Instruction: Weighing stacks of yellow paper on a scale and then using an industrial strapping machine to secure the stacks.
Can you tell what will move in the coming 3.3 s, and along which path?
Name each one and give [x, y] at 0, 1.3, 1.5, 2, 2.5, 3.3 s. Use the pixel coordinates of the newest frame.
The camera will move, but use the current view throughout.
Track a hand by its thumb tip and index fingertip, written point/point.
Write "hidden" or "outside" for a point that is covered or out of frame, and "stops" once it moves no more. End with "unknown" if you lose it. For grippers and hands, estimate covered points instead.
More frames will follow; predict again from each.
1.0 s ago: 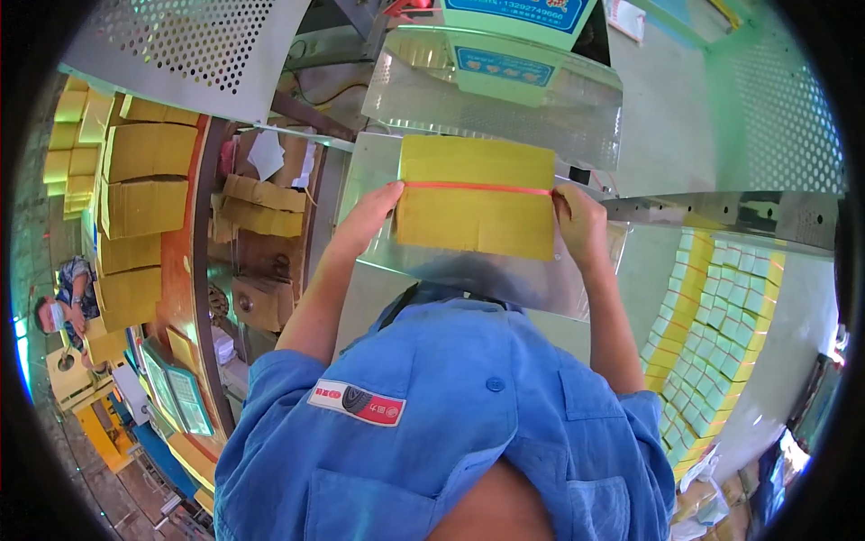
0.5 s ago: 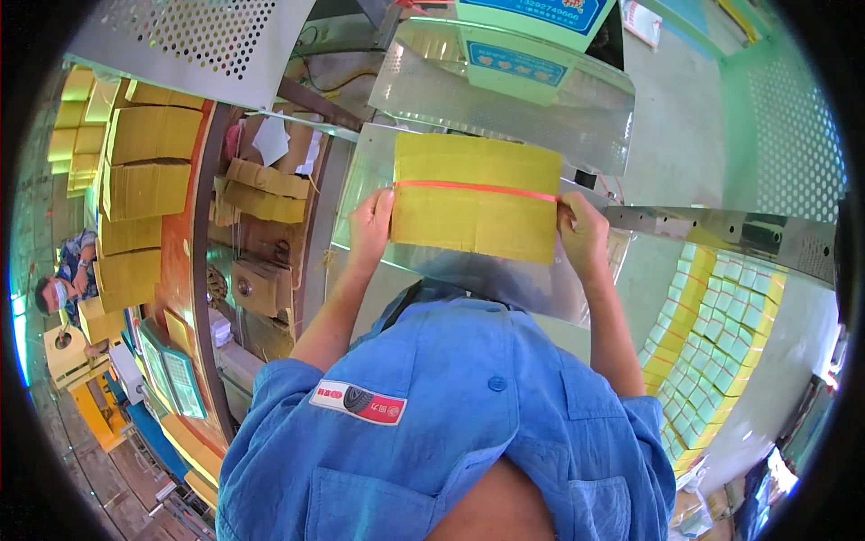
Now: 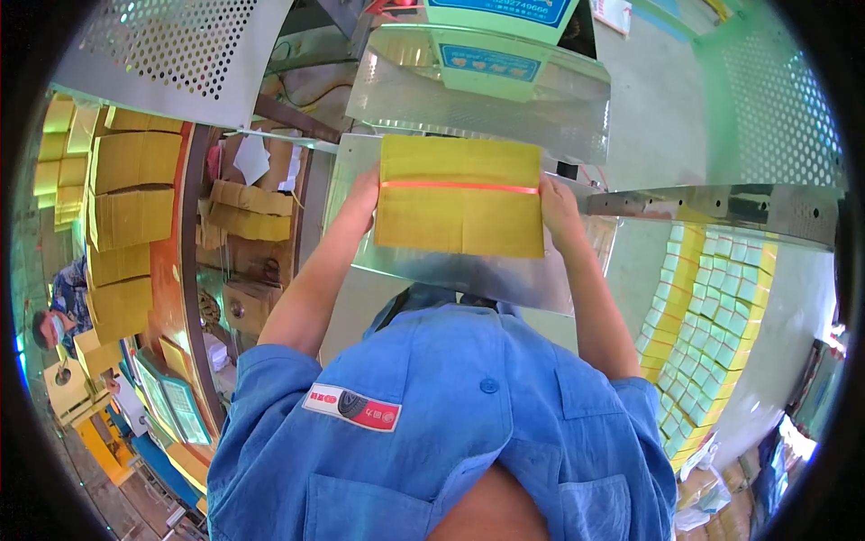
strapped stack of yellow paper: [459, 196] [498, 272] [581, 351] [638, 427] [643, 419] [623, 394]
left hand: [381, 163]/[398, 168] [447, 293]/[461, 280] [543, 326]/[549, 311] [655, 395]/[651, 388] [655, 392]/[651, 397] [614, 383]/[607, 384]
right hand: [543, 175]/[530, 182] [589, 293]/[580, 270] [617, 387]/[615, 371] [634, 454]/[631, 449] [646, 437]/[641, 432] [638, 397]/[634, 395]

